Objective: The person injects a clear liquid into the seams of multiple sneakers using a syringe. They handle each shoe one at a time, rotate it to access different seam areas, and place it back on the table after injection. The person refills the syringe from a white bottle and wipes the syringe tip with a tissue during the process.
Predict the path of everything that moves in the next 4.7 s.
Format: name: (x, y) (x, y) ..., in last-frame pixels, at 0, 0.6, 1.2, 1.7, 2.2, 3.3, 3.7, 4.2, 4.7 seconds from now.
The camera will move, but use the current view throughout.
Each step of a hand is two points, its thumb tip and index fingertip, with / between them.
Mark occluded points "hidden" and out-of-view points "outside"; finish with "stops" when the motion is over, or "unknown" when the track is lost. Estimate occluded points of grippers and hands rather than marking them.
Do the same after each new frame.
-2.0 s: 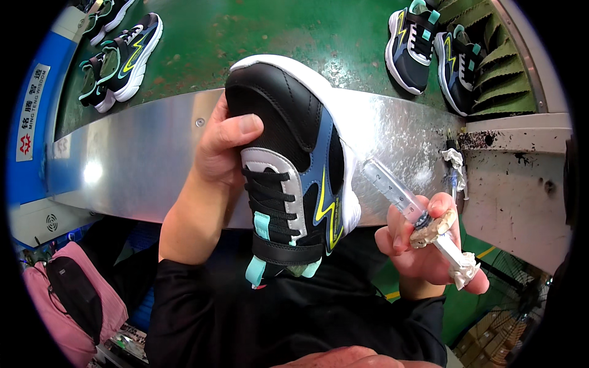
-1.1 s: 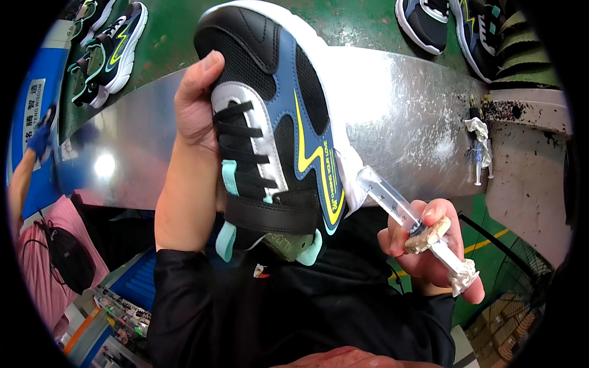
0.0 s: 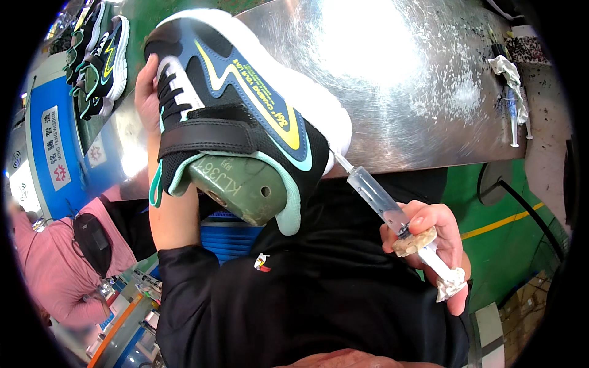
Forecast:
clear syringe with padded plunger: (396, 219) (361, 205) (354, 211) (346, 230) (342, 257) (445, 317) (429, 295) (416, 277) (456, 183)
black and blue sneaker: (247, 115) (231, 144) (249, 160) (249, 159) (242, 161) (312, 154) (321, 130) (307, 105) (240, 158)
left hand: (143, 65)/(174, 44) (149, 163)/(164, 147) (222, 238)/(232, 185) (247, 249)/(274, 197) (251, 246)/(295, 206) (371, 208)/(402, 179) (387, 187)/(418, 163) (396, 171)/(433, 145) (242, 239)/(274, 190)
right hand: (459, 322)/(416, 223) (399, 313)/(366, 210) (379, 320)/(359, 217) (369, 337)/(346, 242) outside/(349, 269) outside/(443, 347) (364, 359)/(413, 318) (358, 324)/(401, 297) (391, 241)/(449, 189)

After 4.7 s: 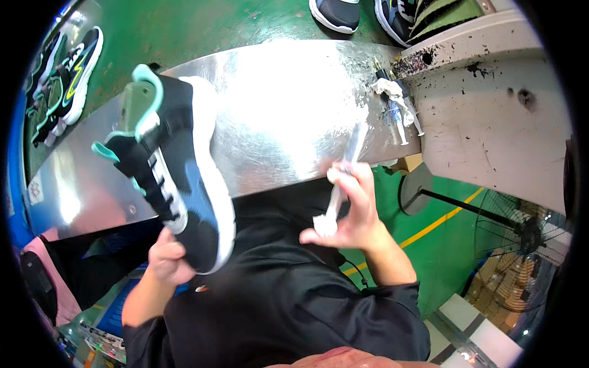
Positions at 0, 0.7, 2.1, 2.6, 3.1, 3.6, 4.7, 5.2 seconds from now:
clear syringe with padded plunger: (343, 175) (338, 130) (368, 148) (353, 173) (369, 154) (267, 144) (257, 154) (275, 156)
black and blue sneaker: (179, 170) outside stops
black and blue sneaker: (75, 78) (75, 78) (162, 101) (169, 91) (171, 116) (133, 151) (132, 155) (136, 140)
left hand: (180, 248)/(202, 209) (199, 66)/(204, 62) (117, 72)/(125, 77) (138, 43)/(134, 47) (131, 69)/(142, 43) (126, 153)/(124, 70) (118, 161)/(129, 76) (109, 130)/(126, 75)
right hand: (305, 236)/(334, 178) (301, 187)/(338, 123) (359, 179)/(380, 120) (351, 210)/(367, 154) (442, 235)/(392, 124) unknown

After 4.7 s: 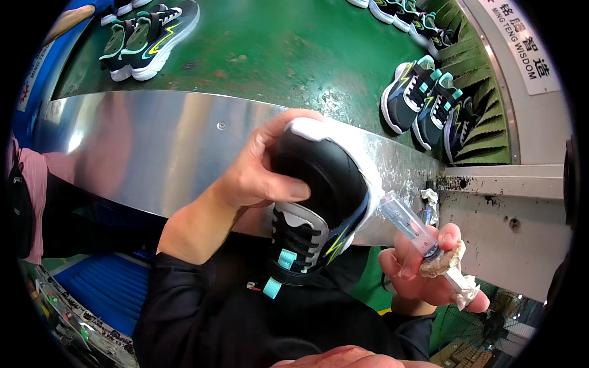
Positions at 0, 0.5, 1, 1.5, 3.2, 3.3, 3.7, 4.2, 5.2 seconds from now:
clear syringe with padded plunger: (427, 245) (406, 240) (389, 239) (376, 258) (341, 255) (342, 256) (343, 261) (341, 275) (402, 315)
black and blue sneaker: (322, 201) (317, 184) (313, 176) (291, 181) (258, 206) (265, 209) (289, 215) (288, 218) (347, 224)
left hand: (298, 195)/(324, 122) (283, 154)/(309, 111) (274, 123)/(305, 107) (264, 101)/(259, 109) (197, 240)/(199, 209) (204, 247)/(206, 215) (244, 281)/(253, 240) (259, 287)/(276, 252) (344, 264)/(362, 250)
right hand: (487, 311)/(447, 242) (456, 303)/(424, 230) (439, 294)/(401, 231) (427, 307)/(387, 252) (350, 321)/(349, 257) (350, 320)/(349, 257) (356, 328)/(350, 261) (368, 341)/(348, 277) outside/(405, 321)

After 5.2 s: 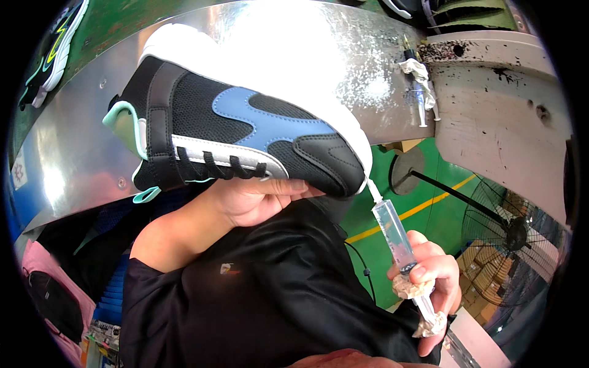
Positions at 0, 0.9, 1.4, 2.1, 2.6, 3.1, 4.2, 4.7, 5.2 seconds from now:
clear syringe with padded plunger: (405, 259) (361, 239) (397, 210) (378, 131) (381, 128) (390, 140) (311, 158) (319, 165) (334, 175)
black and blue sneaker: (244, 120) (253, 85) (232, 121) (230, 136) (246, 126) (220, 139) hidden hidden hidden
left hand: (294, 186)/(319, 158) (320, 141)/(346, 122) (287, 197)/(306, 166) (273, 221)/(291, 192) (283, 212)/(307, 203) (246, 216)/(280, 214) unknown
right hand: (416, 352)/(409, 275) (322, 299)/(351, 249) (339, 275)/(401, 218) (361, 210)/(389, 123) (371, 206)/(394, 122) (389, 206)/(405, 131) (452, 267)/(314, 145) (464, 265)/(325, 153) (490, 266)/(343, 162)

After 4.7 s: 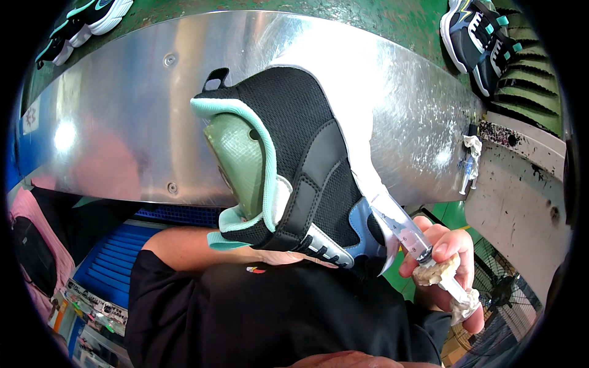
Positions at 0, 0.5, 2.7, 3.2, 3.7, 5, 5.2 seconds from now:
clear syringe with padded plunger: (421, 251) (425, 258) (439, 205) (438, 231) (510, 189) (444, 169) (440, 173)
black and blue sneaker: (103, 13) (103, 13) (103, 13) (103, 13) (103, 13) outside outside
right hand: (481, 328)/(437, 251) (491, 330)/(440, 256) (505, 328)/(452, 195) (495, 341)/(456, 222) (517, 281)/(520, 171) (400, 214)/(447, 163) (398, 211)/(448, 164)

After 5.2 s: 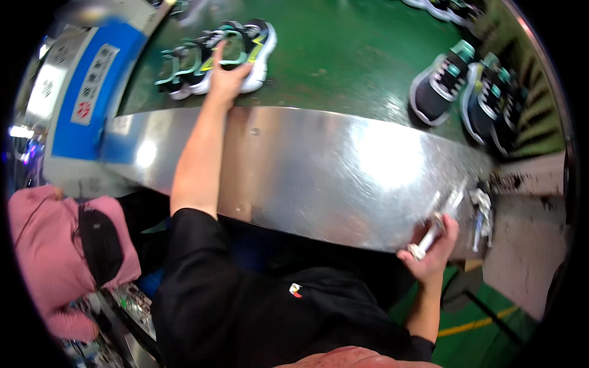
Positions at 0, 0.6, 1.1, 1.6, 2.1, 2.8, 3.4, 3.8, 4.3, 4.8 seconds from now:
clear syringe with padded plunger: (436, 224) (435, 255) (437, 268) (440, 250) (404, 246) (415, 240) (410, 238) (403, 234) (395, 244) (385, 266)
black and blue sneaker: (247, 55) (306, 155) (334, 161) (326, 190) (329, 204) (333, 198) (316, 188) (312, 182) stops
left hand: (254, 66)/(230, 43) (261, 188)/(252, 131) (341, 97)/(337, 94) (296, 164)/(313, 107) (291, 198)/(322, 133) (291, 182)/(315, 118) (282, 150)/(302, 106) (280, 136)/(303, 106) (274, 120)/(301, 104) (275, 107)/(302, 101)
right hand: (398, 256)/(445, 216) (394, 295)/(439, 247) (419, 320)/(448, 254) (496, 345)/(462, 238) (478, 359)/(421, 220) (484, 361)/(427, 229) (467, 335)/(421, 230) (457, 322)/(420, 225) (447, 323)/(404, 237) (431, 340)/(394, 262)

